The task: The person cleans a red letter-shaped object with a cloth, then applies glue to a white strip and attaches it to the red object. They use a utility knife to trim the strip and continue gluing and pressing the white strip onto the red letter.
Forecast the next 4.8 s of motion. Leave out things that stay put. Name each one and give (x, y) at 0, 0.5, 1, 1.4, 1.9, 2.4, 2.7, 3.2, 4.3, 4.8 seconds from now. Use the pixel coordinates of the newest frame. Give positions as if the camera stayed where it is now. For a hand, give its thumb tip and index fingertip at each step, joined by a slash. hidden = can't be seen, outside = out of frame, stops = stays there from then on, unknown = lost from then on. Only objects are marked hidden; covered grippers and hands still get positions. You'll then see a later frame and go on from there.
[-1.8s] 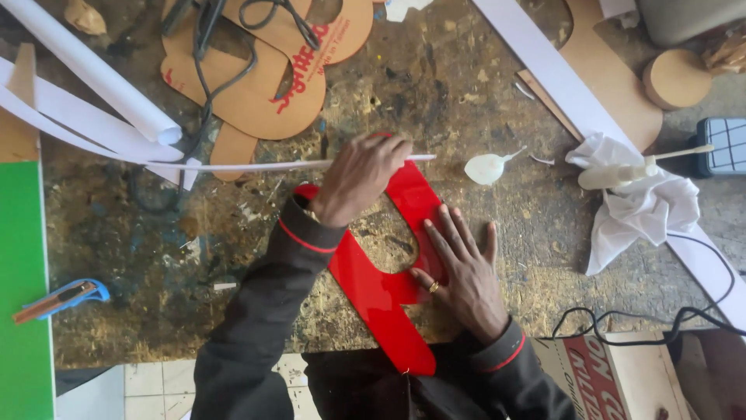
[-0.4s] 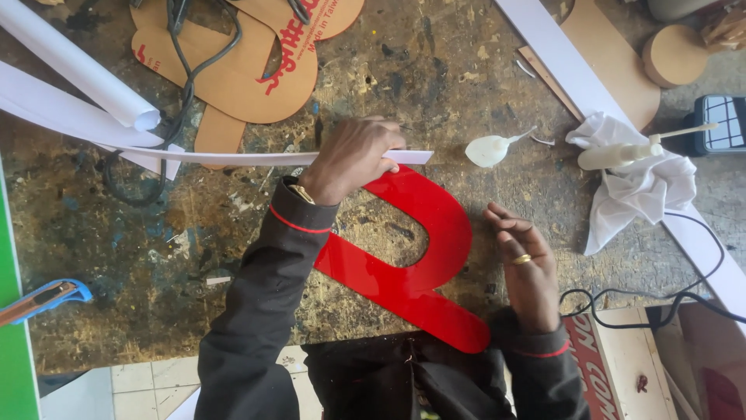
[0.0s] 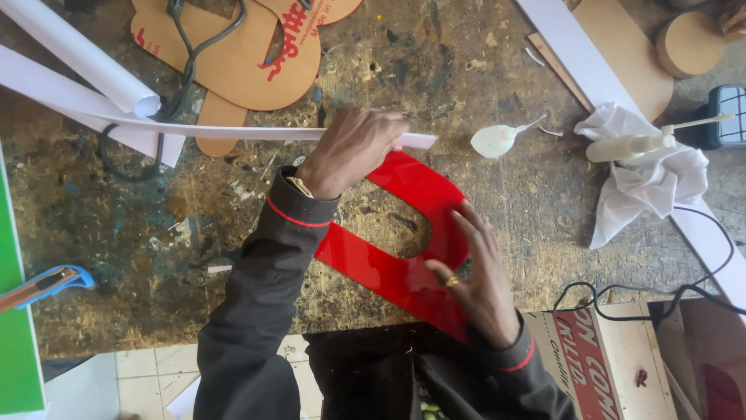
red acrylic letter h: (429, 268) (449, 253) (466, 248) (468, 250) (473, 236) stops
long white plastic strip: (210, 132) (193, 132) (193, 133) (201, 134) (250, 149) (266, 147) (263, 146) (269, 148) (270, 150) (270, 140)
left hand: (396, 144)/(399, 144) (379, 149)/(385, 151) (372, 154)/(375, 161) (369, 158)/(376, 160) (384, 173)/(378, 160) (385, 159)/(381, 158) (385, 162)/(381, 158) (387, 153)/(383, 156) (391, 162)/(381, 164) (373, 155)/(383, 120)
right hand: (421, 265)/(454, 212) (432, 273)/(440, 212) (451, 272)/(451, 211) (415, 192)/(430, 166) (413, 177)/(418, 174) (413, 169)/(416, 170) (413, 170)/(415, 170) (414, 173)/(416, 175) (412, 172)/(413, 168) (418, 166)/(414, 173)

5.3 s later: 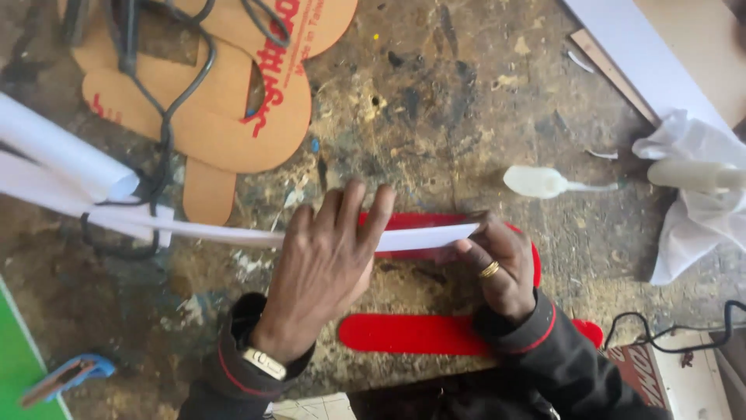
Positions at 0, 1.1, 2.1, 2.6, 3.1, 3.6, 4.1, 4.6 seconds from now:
long white plastic strip: (233, 236) (248, 224) (262, 222) (275, 214) (281, 229) (280, 240) (282, 226) (284, 209)
left hand: (356, 231)/(381, 188) (362, 255)/(372, 227) (329, 255)/(335, 229) (387, 226)/(382, 218) (388, 257)/(392, 240) (377, 270)/(391, 245) (391, 250)/(390, 235) (390, 212)/(386, 216)
right hand: (459, 243)/(445, 251) (463, 242)/(453, 235) (445, 238)/(445, 229) (445, 226)/(443, 215) (454, 221)/(456, 221) (475, 244)/(463, 228) (455, 222)/(449, 215) (443, 226)/(444, 214)

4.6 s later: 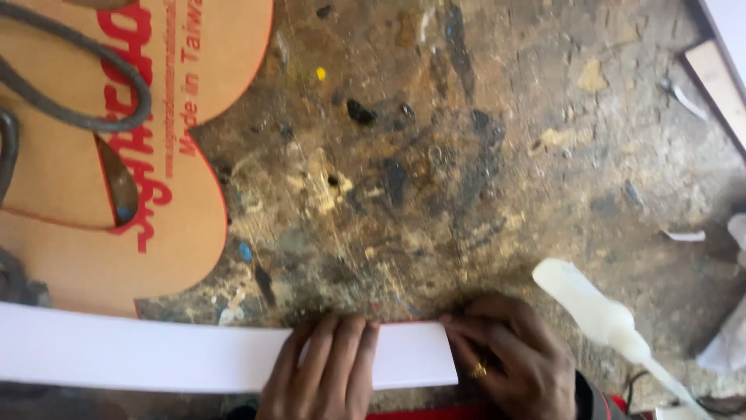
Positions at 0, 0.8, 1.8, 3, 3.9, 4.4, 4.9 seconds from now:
red acrylic letter h: (513, 408) (547, 408) (526, 388) (521, 367) stops
long white plastic strip: (221, 358) outside outside (192, 339) (189, 344) (143, 391) outside
left hand: (376, 343)/(372, 331) (379, 328)/(381, 320) (365, 335)/(366, 317) (364, 336)/(364, 319) (366, 326)/(360, 318) (365, 328)/(354, 318) (356, 322)/(359, 311)
right hand: (450, 334)/(450, 318) (463, 344)/(452, 318) (478, 316)/(482, 297) (438, 331)/(441, 325) (453, 319)/(451, 311) (458, 320)/(452, 311) (589, 338)/outside

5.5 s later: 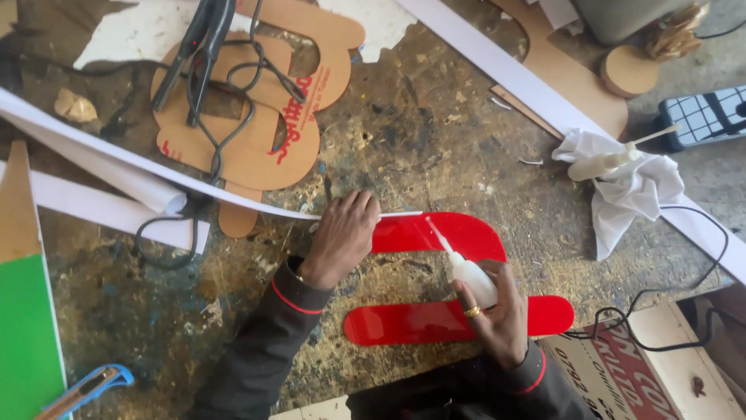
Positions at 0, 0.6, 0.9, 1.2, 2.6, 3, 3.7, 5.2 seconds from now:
long white plastic strip: (198, 187) (199, 184) (224, 193) (215, 178) (312, 213) stops
small white glue bottle with thin nozzle: (471, 280) (439, 267) (483, 256) (491, 240) (451, 267) (499, 296) (547, 383) (496, 339)
blue utility knife: (91, 388) (91, 388) (91, 388) (91, 388) (514, 317) (581, 324) (600, 362) (536, 315)
left hand: (370, 220)/(371, 217) (368, 219)/(372, 215) (388, 226)/(377, 214) (399, 244)/(404, 210) outside/(508, 419) (517, 304)/(515, 295) (566, 336)/(577, 354) (514, 328)/(511, 324)
right hand: (457, 285)/(474, 264) (426, 270)/(445, 252) (473, 268)/(488, 243) (482, 252)/(501, 227) (516, 348)/(488, 344) (590, 357)/(563, 338) (591, 369)/(592, 362) (536, 337)/(532, 341)

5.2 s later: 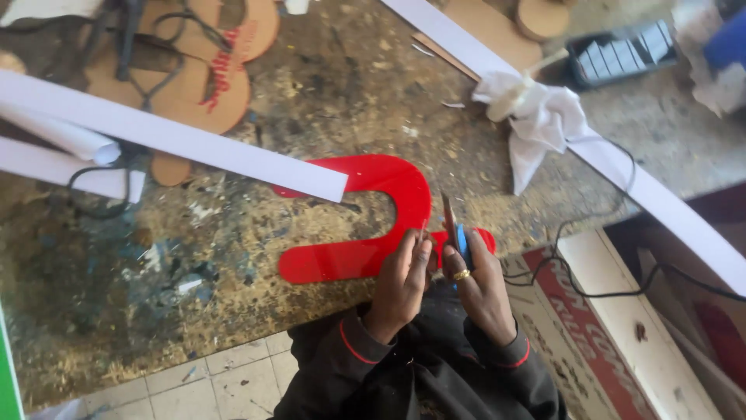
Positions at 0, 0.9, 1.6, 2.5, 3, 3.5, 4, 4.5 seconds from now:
small white glue bottle with thin nozzle: (416, 257) (473, 307) (474, 307) (396, 275) (337, 252) (345, 248) (359, 221) (390, 225)
blue utility knife: (457, 237) (516, 274) (515, 272) (531, 272) (329, 263) (287, 260) (65, 231) (55, 253)
left hand: (427, 240)/(432, 244) (494, 263)/(504, 283) (494, 261)/(503, 282) (493, 269)/(484, 291) (340, 241)/(356, 229) (300, 247)/(315, 201) (66, 207)/(65, 210) (165, 188)/(116, 164)
right hand: (449, 249)/(448, 255) (507, 279)/(511, 282) (506, 277)/(509, 273) (520, 274)/(520, 287) (367, 285)/(366, 242) (344, 251)/(334, 242) (355, 228)/(358, 209) (381, 225)/(393, 197)

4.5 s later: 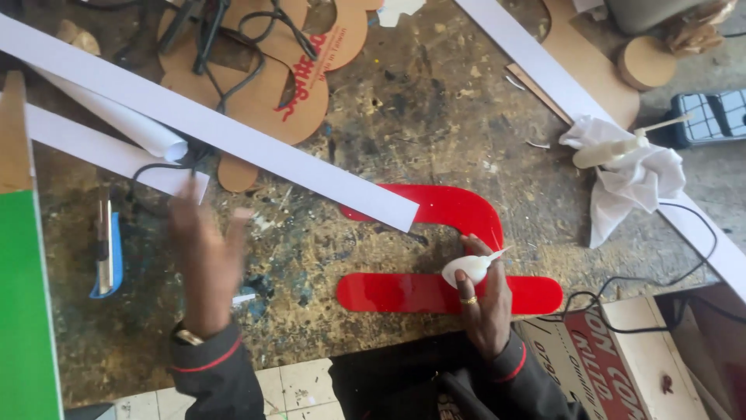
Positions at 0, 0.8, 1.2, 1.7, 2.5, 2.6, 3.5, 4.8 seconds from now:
red acrylic letter h: (481, 259) (509, 230) (510, 231) (515, 242) stops
long white plastic strip: (210, 126) (274, 176) (302, 170) (314, 172) (322, 165) (323, 165) (243, 185) (225, 178)
small white glue bottle with thin nozzle: (467, 271) (505, 205) (482, 224) (491, 228) (489, 233) (487, 232) (472, 240) (470, 232)
left hand: (245, 205)/(199, 174) (392, 185)/(388, 178) (410, 194)/(403, 186) (414, 188)/(411, 195) (412, 184)/(410, 192) (410, 185)/(409, 191) (407, 190)/(406, 198) (403, 198)/(402, 193)
right hand: (461, 271)/(472, 240) (501, 201)/(496, 189) (472, 228)/(460, 210) (478, 230)/(473, 216) (475, 233)/(470, 224) (475, 237)/(469, 216) (459, 241)/(475, 230) (455, 228)/(472, 218)

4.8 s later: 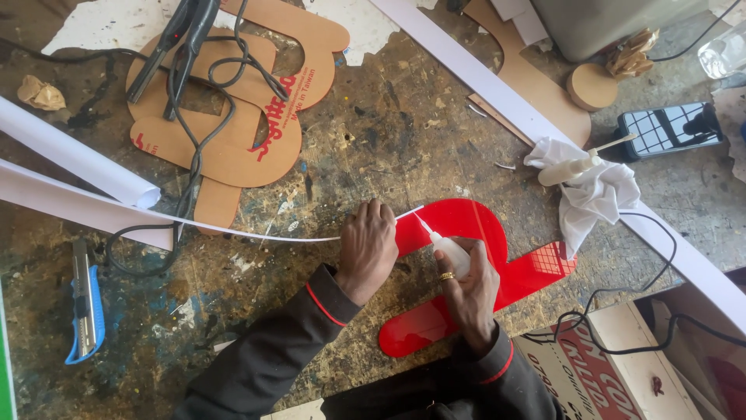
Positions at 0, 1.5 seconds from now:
small white glue bottle with thin nozzle: (451, 257) (436, 261)
right hand: (436, 254)/(451, 242) (422, 260)/(435, 245)

